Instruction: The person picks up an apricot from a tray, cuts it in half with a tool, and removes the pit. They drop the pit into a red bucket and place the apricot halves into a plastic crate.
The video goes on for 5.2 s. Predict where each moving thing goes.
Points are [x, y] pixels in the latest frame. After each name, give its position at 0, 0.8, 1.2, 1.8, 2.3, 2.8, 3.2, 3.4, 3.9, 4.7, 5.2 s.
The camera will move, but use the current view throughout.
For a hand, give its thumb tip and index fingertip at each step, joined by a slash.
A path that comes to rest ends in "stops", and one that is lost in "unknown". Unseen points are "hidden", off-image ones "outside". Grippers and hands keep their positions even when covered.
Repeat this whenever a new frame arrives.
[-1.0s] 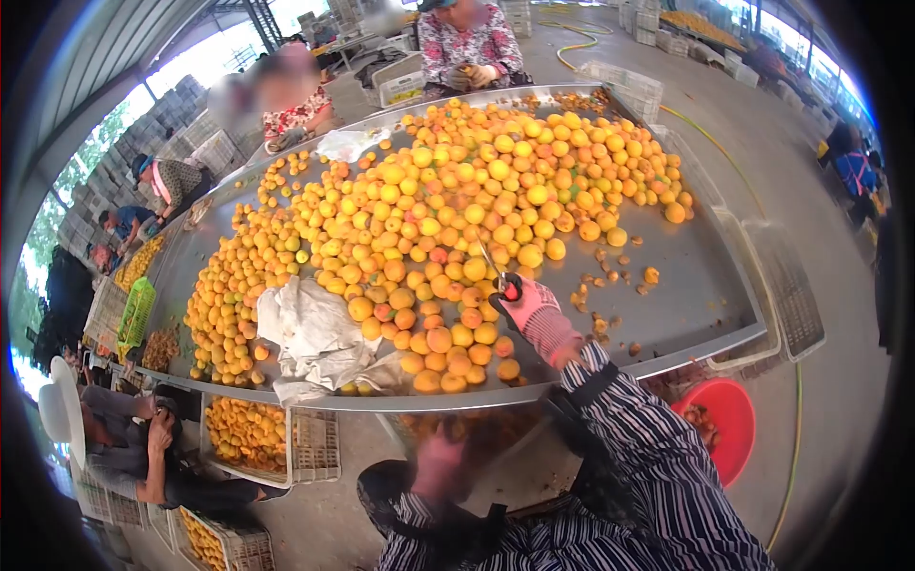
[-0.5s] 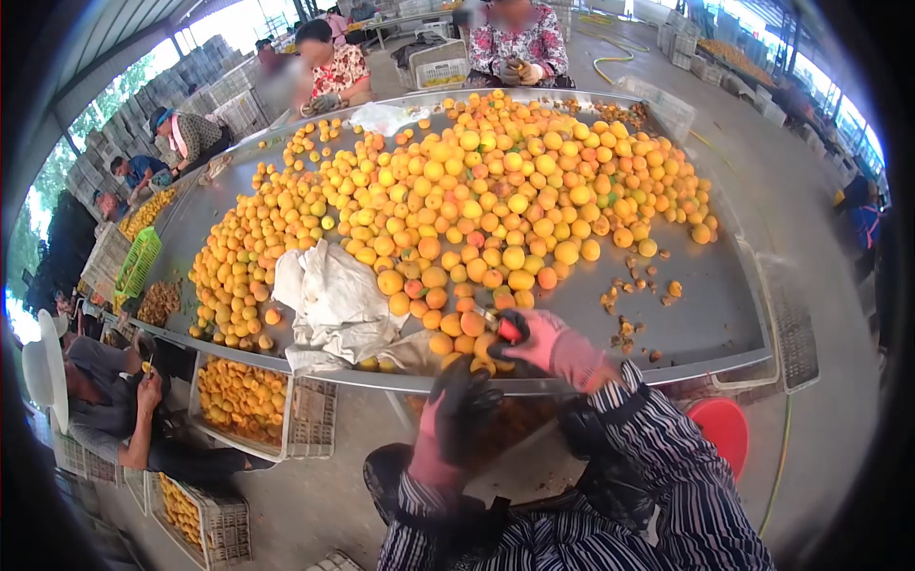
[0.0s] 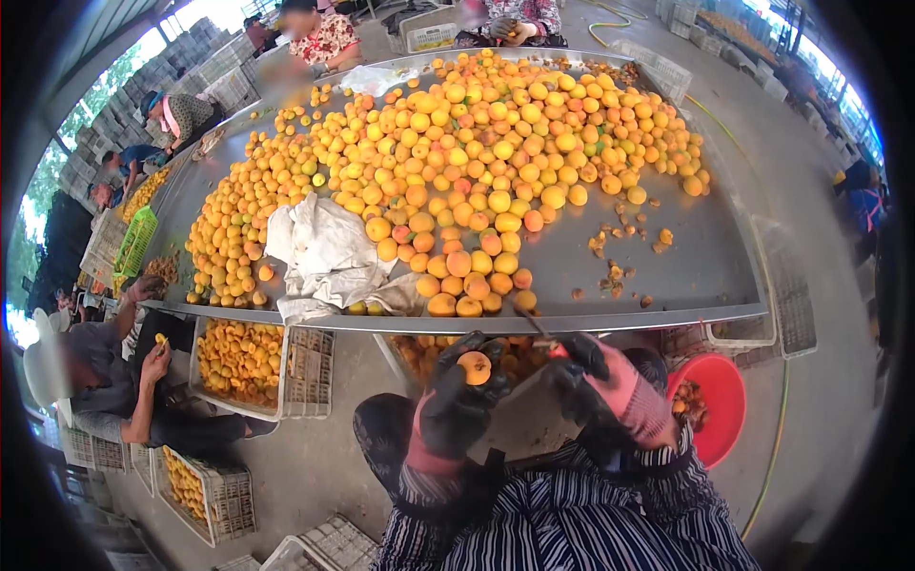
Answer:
red-handled pitting knife: [548, 340] [537, 402] [544, 394] [538, 391] [543, 405] [526, 418] [519, 423] [519, 418] [507, 416] [499, 405] [501, 397]
orange apricot: [475, 368] [522, 409] [524, 403] [518, 397] [498, 387] [490, 393] [477, 390] [482, 390] [463, 381] [471, 378] [474, 373]
left hand: [457, 370]/[474, 340] [506, 400]/[526, 379] [510, 395]/[527, 373] [522, 388]/[522, 370] [477, 387]/[493, 351] [476, 398]/[495, 363] [499, 397]/[500, 363] [463, 382]/[488, 355] [437, 373]/[473, 349] [448, 371]/[478, 357] [449, 361]/[484, 351]
right hand: [563, 376]/[557, 355] [561, 436]/[548, 405] [565, 430]/[552, 397] [555, 427]/[545, 402] [560, 435]/[552, 412] [548, 445]/[533, 421] [542, 447]/[532, 422] [542, 447]/[532, 424] [525, 441]/[525, 420] [512, 429]/[512, 407] [506, 417]/[492, 407]

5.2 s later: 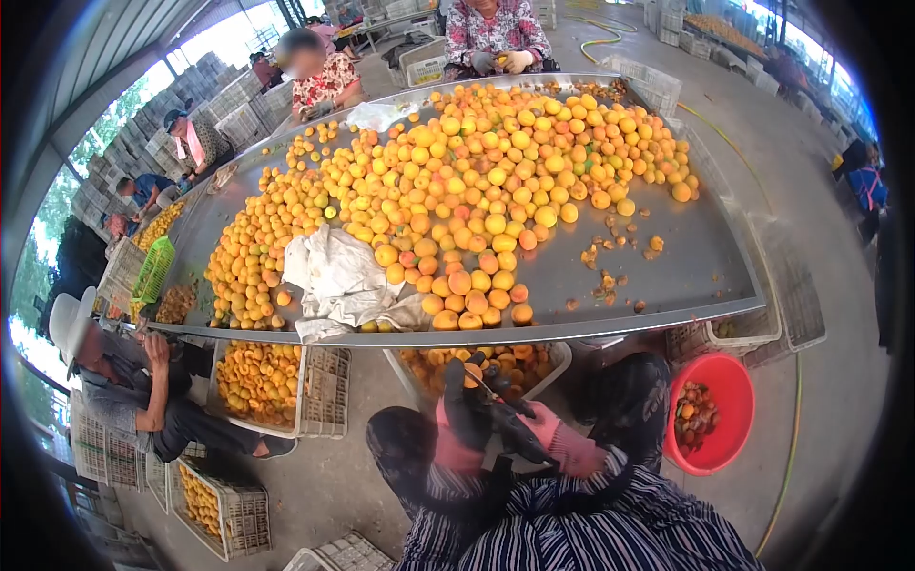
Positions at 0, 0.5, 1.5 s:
red-handled pitting knife: [499, 398] [504, 338] [553, 330]
orange apricot: [472, 375] [474, 386] [478, 409]
left hand: [448, 364]/[482, 357] [504, 384]/[485, 362] [481, 404]/[487, 386]
right hand: [504, 417]/[492, 409] [507, 366]/[511, 341] [514, 365]/[515, 345]

